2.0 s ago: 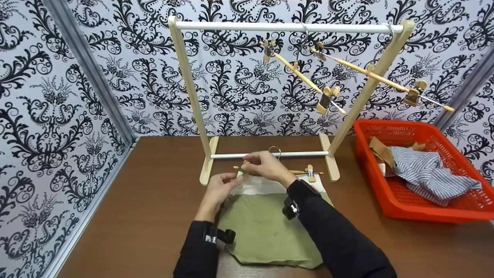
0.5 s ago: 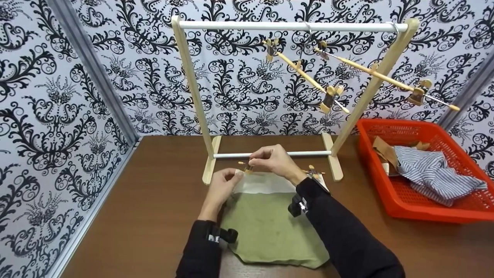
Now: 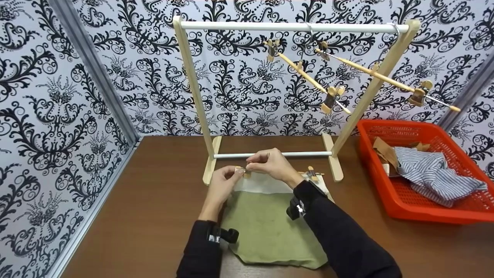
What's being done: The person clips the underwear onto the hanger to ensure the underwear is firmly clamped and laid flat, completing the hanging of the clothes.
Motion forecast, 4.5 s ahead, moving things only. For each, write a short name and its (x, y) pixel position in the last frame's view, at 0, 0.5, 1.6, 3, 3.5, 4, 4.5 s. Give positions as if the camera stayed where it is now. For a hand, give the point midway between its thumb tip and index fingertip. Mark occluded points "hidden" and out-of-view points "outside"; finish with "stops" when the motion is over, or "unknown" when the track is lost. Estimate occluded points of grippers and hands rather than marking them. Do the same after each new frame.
green underwear with white waistband: (272, 221) (272, 221) (278, 222) (288, 220) (295, 221) stops
left hand: (244, 174) (242, 172) (238, 173) (294, 187) (309, 184) (312, 178) (309, 178)
right hand: (248, 167) (246, 167) (273, 169) (320, 188) stops

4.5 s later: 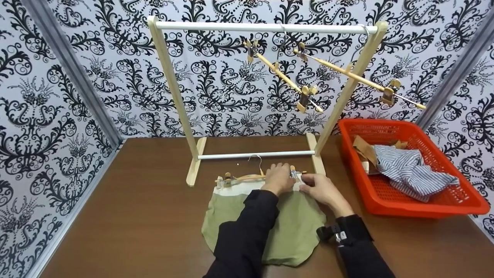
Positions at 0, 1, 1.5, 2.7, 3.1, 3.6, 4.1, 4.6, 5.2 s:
left hand: (293, 177) (295, 178) (301, 172) (298, 161) (297, 158) (297, 159) (300, 161) (298, 156) (302, 161)
right hand: (301, 185) (302, 184) (303, 178) (306, 172) (305, 172) (306, 172) (309, 167) (311, 164) (312, 160)

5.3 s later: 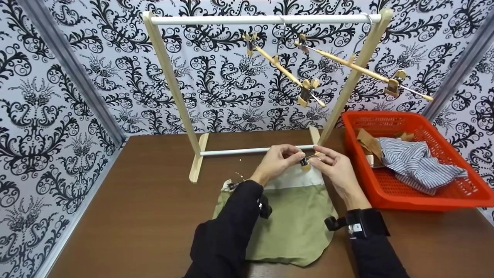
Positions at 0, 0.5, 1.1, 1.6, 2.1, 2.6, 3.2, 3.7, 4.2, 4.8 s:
green underwear with white waistband: (279, 216) (279, 217) (278, 217) (273, 220) (273, 219) (273, 219) (272, 220) (268, 210) (263, 201) (261, 191)
wooden clip hanger: (270, 171) (273, 174) (276, 177) (271, 180) (271, 182) (271, 178) (270, 176) (268, 162) (268, 159) (266, 149)
left hand: (305, 158) (308, 163) (281, 169) (238, 195) (239, 198) (238, 189) (238, 177) (232, 159) (230, 146) (224, 137)
right hand: (314, 156) (312, 163) (312, 165) (311, 169) (307, 177) (306, 175) (306, 177) (302, 165) (296, 165) (290, 162)

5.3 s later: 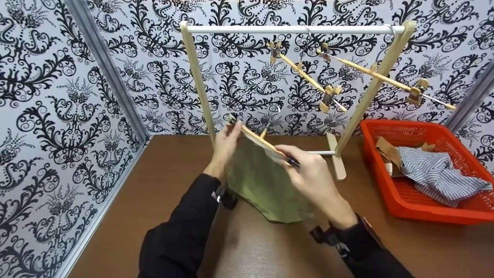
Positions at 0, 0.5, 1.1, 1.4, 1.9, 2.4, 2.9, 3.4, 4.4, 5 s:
green underwear with white waistband: (264, 178) (257, 149) (254, 134) (247, 124) (239, 122) (235, 124) (230, 132) (226, 124) (232, 112) (227, 109)
wooden clip hanger: (262, 141) (249, 111) (233, 73) (228, 67) (225, 66) (227, 75) (226, 77) (218, 71) stops
left hand: (243, 124) (230, 90) (221, 54) (219, 60) (217, 48) (217, 57) (213, 53) (208, 47) (214, 67) (210, 140)
right hand: (280, 157) (262, 129) (248, 95) (243, 88) (235, 83) (242, 83) (234, 80) (226, 76) (229, 100) (284, 134)

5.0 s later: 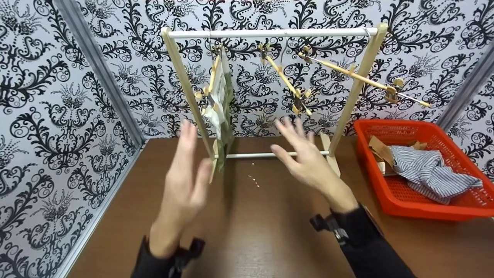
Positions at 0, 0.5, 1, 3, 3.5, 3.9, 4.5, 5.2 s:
blue-and-white striped boxer shorts: (430, 174) (430, 174) (430, 174) hidden (363, 150) (306, 174) (284, 186) (281, 190)
left hand: (202, 142) (278, 168) (363, 168) (391, 159) (340, 151) (298, 171) (274, 164) (266, 169)
right hand: (276, 135) (342, 145) (387, 136) unknown

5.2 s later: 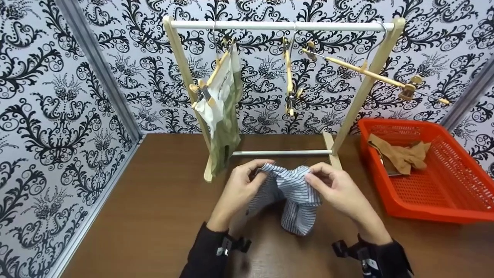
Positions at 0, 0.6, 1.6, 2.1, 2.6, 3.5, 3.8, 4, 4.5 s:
blue-and-white striped boxer shorts: (292, 193) (277, 208) (268, 200) (268, 196) (285, 191) (295, 189) (297, 203) (298, 212) (292, 212)
left hand: (271, 169) (254, 175) (301, 233) (297, 209) (262, 167) (239, 157) (235, 160) (239, 164) (247, 169)
right hand: (305, 180) (293, 198) (307, 200) (306, 197) (318, 184) (364, 159) (369, 165) (365, 168) (342, 174)

